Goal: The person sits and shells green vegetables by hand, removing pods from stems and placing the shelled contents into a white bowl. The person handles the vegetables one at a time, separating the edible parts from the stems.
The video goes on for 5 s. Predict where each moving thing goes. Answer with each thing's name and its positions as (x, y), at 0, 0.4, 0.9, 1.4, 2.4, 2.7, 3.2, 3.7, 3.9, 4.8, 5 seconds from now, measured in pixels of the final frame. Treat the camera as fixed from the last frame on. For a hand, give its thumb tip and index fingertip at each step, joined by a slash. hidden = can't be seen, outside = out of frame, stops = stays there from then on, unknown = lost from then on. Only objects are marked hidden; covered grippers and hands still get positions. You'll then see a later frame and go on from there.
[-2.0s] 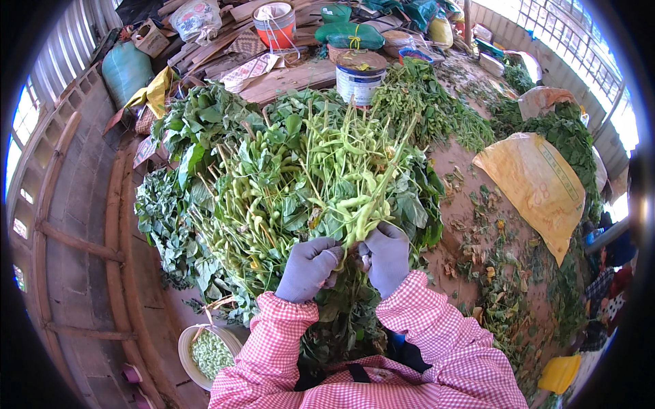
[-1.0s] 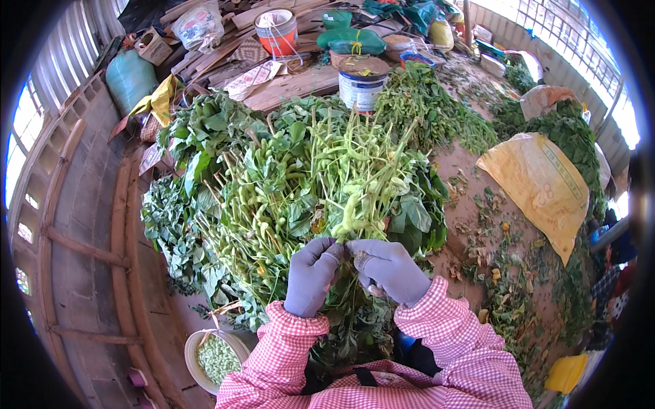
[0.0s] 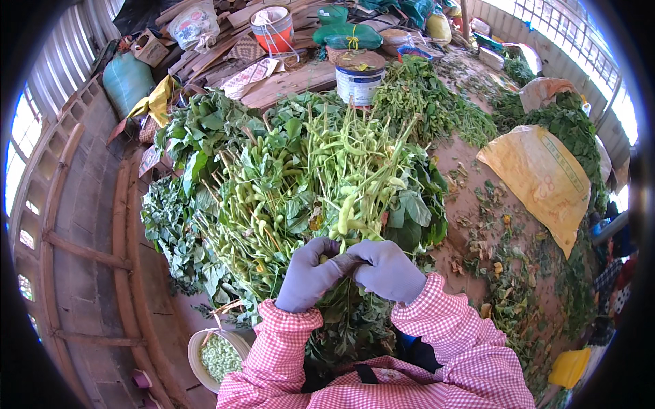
soybean stalk with many green pods: (354, 217) (355, 215) (362, 210) (371, 215) (363, 219) (362, 223) (364, 219) (372, 217) (377, 222) (370, 223) (369, 227)
left hand: (346, 253)/(342, 252) (336, 245)/(339, 253) (333, 237)/(335, 231) (348, 251)/(344, 250) (352, 253)/(351, 247) (347, 242)/(350, 247) (337, 237)/(341, 232) (355, 246)/(354, 230) (360, 256)/(361, 231) (358, 252)/(357, 237) (360, 257)/(360, 250)
right hand: (358, 270)/(348, 264) (354, 274)/(344, 268) (352, 275)/(345, 271) (367, 257)/(354, 246) (363, 271)/(363, 267) (363, 275)/(361, 270) (362, 275)/(353, 272) (383, 254)/(370, 239) (375, 262)/(369, 263) (374, 256)/(368, 251) (372, 249)/(370, 246)

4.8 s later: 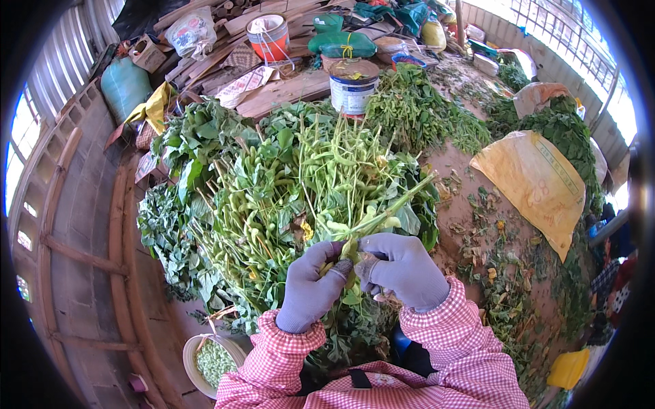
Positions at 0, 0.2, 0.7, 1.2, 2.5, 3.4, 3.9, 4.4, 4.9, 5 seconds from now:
soybean stalk with many green pods: (358, 232) (357, 236) (352, 237) (353, 236) (350, 243) (358, 198) (364, 222) (370, 252) (374, 282) (375, 282)
left hand: (347, 260)/(346, 246) (348, 265)/(349, 258) (341, 254)/(344, 260) (347, 260)/(357, 258) (326, 250)/(329, 253) (305, 253)/(304, 231) (308, 250)/(315, 229) (358, 279)/(352, 278) (365, 302)/(367, 300) (364, 306)/(369, 307)
right hand: (361, 264)/(356, 259) (359, 258)/(359, 255) (352, 264)/(348, 258) (359, 253)/(359, 244) (364, 262)/(360, 252) (328, 259)/(333, 259) (338, 264)/(337, 260) (368, 296)/(366, 287) (388, 320)/(380, 315) (420, 288)/(411, 284)

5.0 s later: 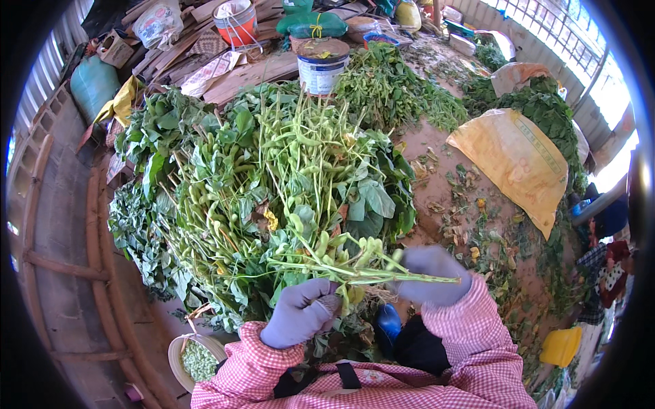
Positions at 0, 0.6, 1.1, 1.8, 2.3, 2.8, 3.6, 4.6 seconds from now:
soybean stalk with many green pods: (348, 271) (332, 272) (318, 330) (444, 334) (546, 323) (335, 293) (303, 266) (305, 226)
left hand: (337, 298)/(343, 299) (326, 299)/(333, 299) (351, 242)/(353, 245) (322, 214)/(324, 206) (305, 198)/(308, 195) (174, 318)/(180, 308) (187, 359)/(189, 358) (309, 274)/(307, 271)
right hand: (397, 276)/(387, 272) (388, 312)/(371, 303) (349, 389)/(336, 386) (549, 350)/(545, 350) unknown

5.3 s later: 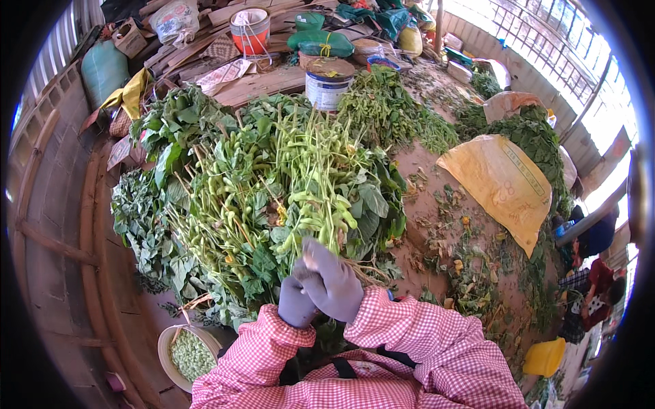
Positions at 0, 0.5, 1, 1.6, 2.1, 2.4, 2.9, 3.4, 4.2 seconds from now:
soybean stalk with many green pods: (322, 218) (322, 226) (324, 229) (323, 227) (330, 229) (326, 230) (330, 228) (331, 227) (322, 232)
left hand: (324, 274)/(328, 269) (324, 293)/(323, 271) (327, 290)/(328, 274) (320, 277)/(329, 282) (325, 293)/(339, 286) (301, 257)/(314, 263) (318, 278)/(325, 269) (327, 285)/(329, 267) (328, 276)/(328, 279)
right hand: (309, 270)/(305, 246) (338, 288)/(337, 290) (343, 293)/(339, 287) (343, 291)/(339, 289) (342, 261)/(347, 253) (339, 263)/(338, 254) (370, 261)/(364, 244) (336, 286)/(345, 292) (339, 289)/(335, 283)

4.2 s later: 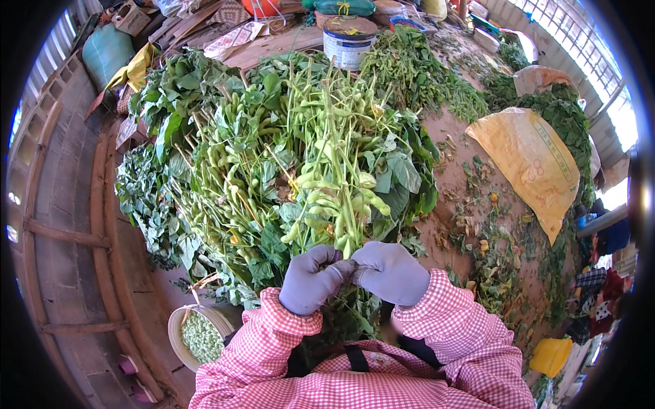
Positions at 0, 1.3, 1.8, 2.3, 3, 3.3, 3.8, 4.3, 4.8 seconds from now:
soybean stalk with many green pods: (341, 208) (344, 192) (335, 201) (343, 199) (352, 198) (359, 206) (353, 210) (343, 210) (342, 215)
left hand: (347, 261)/(346, 263) (332, 250)/(336, 250) (346, 247)/(350, 263) (312, 234)/(318, 234) (341, 233)/(348, 229) (351, 257)/(356, 246) (345, 260)/(352, 237) (348, 243)/(346, 248) (315, 246)/(327, 236)
right hand: (358, 277)/(354, 268) (372, 247)/(373, 239) (358, 259)/(353, 260) (368, 250)/(366, 251) (376, 270)/(354, 251) (366, 261)/(359, 263) (360, 264)/(368, 269) (350, 270)/(357, 264) (354, 264)/(348, 258)

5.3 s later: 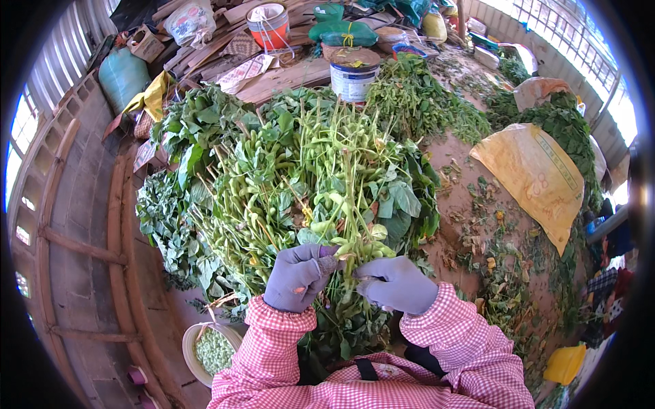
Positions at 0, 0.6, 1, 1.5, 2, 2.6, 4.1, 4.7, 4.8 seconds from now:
soybean stalk with many green pods: (351, 237) (357, 236) (354, 239) (355, 235) (381, 265) (496, 252) hidden hidden hidden
slender soybean stalk with pods and leaves: hidden hidden hidden hidden hidden hidden (373, 168) (365, 258) (368, 265)
left hand: (330, 259)/(336, 252) (348, 276)/(353, 253) (348, 280)/(356, 257) (358, 264)/(354, 266) (368, 287)/(378, 285) (326, 252)/(338, 255) (285, 251)/(298, 247) (282, 233)/(301, 226) (318, 206)/(332, 202)
right hand: (367, 284)/(355, 277) (362, 282)/(362, 287) (367, 284)/(367, 287) (361, 288)/(361, 279) (391, 222)/(392, 215) (569, 183)/(561, 173) (371, 116)/(380, 118) (431, 284)/(427, 293) (401, 330)/(409, 329)

